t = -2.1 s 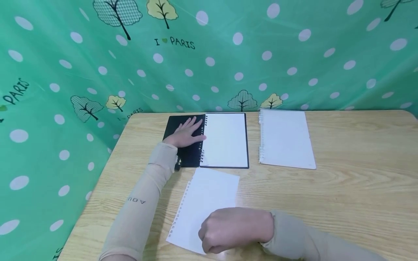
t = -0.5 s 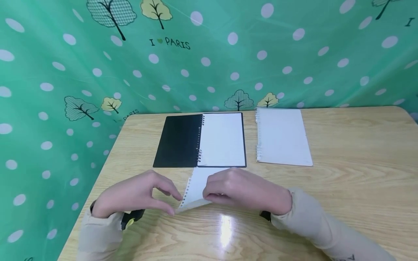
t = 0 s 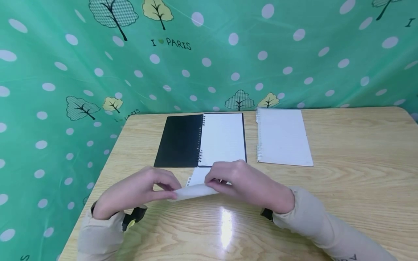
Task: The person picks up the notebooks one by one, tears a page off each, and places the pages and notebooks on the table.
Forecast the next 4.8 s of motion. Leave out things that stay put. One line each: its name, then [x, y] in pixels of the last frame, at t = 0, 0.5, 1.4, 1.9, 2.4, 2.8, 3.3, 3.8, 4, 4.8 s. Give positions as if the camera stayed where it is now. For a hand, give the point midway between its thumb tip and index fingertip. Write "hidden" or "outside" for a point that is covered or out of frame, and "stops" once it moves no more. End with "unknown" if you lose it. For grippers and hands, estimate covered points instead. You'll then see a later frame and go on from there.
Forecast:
torn white lined page: [198, 187] [196, 190] [206, 208] stops
left hand: [176, 199] [174, 174] [191, 170] [192, 172] [191, 173] [190, 170] [183, 159] [171, 156] [169, 157] [160, 150]
right hand: [205, 189] [210, 172] [221, 173] [224, 174] [225, 173] [222, 168] [203, 160] [193, 159] [192, 161] [192, 162]

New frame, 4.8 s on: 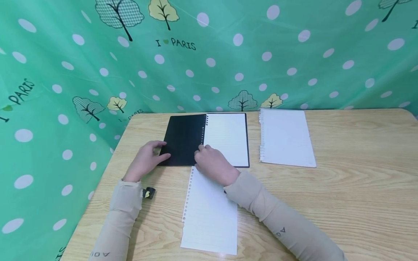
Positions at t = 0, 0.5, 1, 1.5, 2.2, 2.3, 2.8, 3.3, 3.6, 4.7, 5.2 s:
black-covered ring notebook: [204, 139] [205, 140] [205, 140] [203, 140] [205, 139] [205, 139] [206, 139] [206, 139] [207, 138] [211, 137] [213, 136]
left hand: [163, 150] [156, 153] [155, 154] [154, 152] [154, 147] [154, 146] [157, 142] [163, 138] [167, 138] [183, 141] [189, 145]
right hand: [195, 162] [194, 162] [193, 162] [194, 163] [190, 163] [190, 163] [188, 161] [187, 161] [186, 158] [189, 153] [193, 144]

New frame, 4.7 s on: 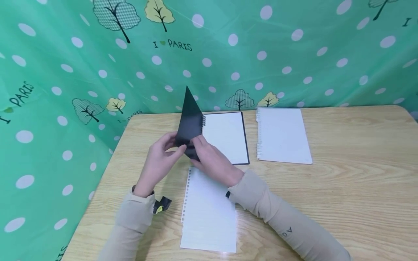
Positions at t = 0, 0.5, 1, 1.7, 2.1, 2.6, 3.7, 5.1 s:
black-covered ring notebook: [208, 136] [210, 135] [216, 137] [222, 137] stops
left hand: [180, 140] [187, 143] [197, 145] [207, 148] [212, 150] [214, 151] [215, 158] [211, 162]
right hand: [187, 152] [191, 143] [196, 122] [213, 124] [220, 126] [226, 127] [237, 136] [242, 152]

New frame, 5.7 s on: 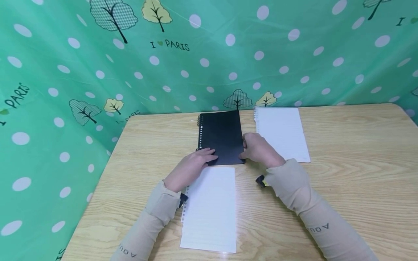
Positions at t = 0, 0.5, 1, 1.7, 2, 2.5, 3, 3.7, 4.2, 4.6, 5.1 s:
right hand: [241, 154] [239, 150] [239, 149] [250, 133] [258, 127] [272, 116] [278, 111] [282, 116] stops

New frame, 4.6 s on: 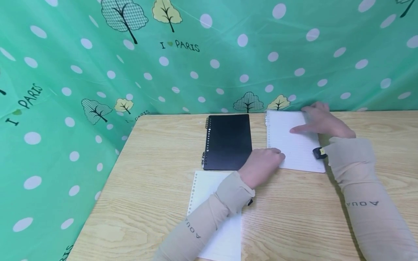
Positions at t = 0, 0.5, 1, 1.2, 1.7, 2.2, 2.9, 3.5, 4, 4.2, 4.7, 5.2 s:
white notebook with translucent cover: [295, 141] [294, 140] [294, 140] [294, 140] [295, 139] [296, 138] [296, 138] [294, 138] [291, 138] [290, 138] [287, 139] [282, 142]
left hand: [275, 161] [277, 161] [276, 161] [275, 162] [278, 162] [279, 161] [280, 161] [279, 153] [284, 149] [284, 146] [278, 140] [270, 140]
right hand: [297, 119] [297, 118] [311, 111] [314, 114] [316, 114] [316, 114] [311, 107] [301, 107] [292, 104] [287, 105] [276, 107] [265, 110]

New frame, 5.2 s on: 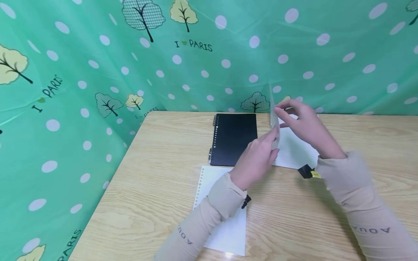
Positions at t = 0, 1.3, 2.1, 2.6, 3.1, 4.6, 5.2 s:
white notebook with translucent cover: [291, 138] [286, 137] [280, 139] [278, 140] stops
left hand: [278, 137] [249, 127] [235, 132] [231, 140] [229, 145] [236, 148] [264, 150]
right hand: [273, 109] [256, 135] [250, 147] [249, 152] [251, 155] [264, 141] [277, 129]

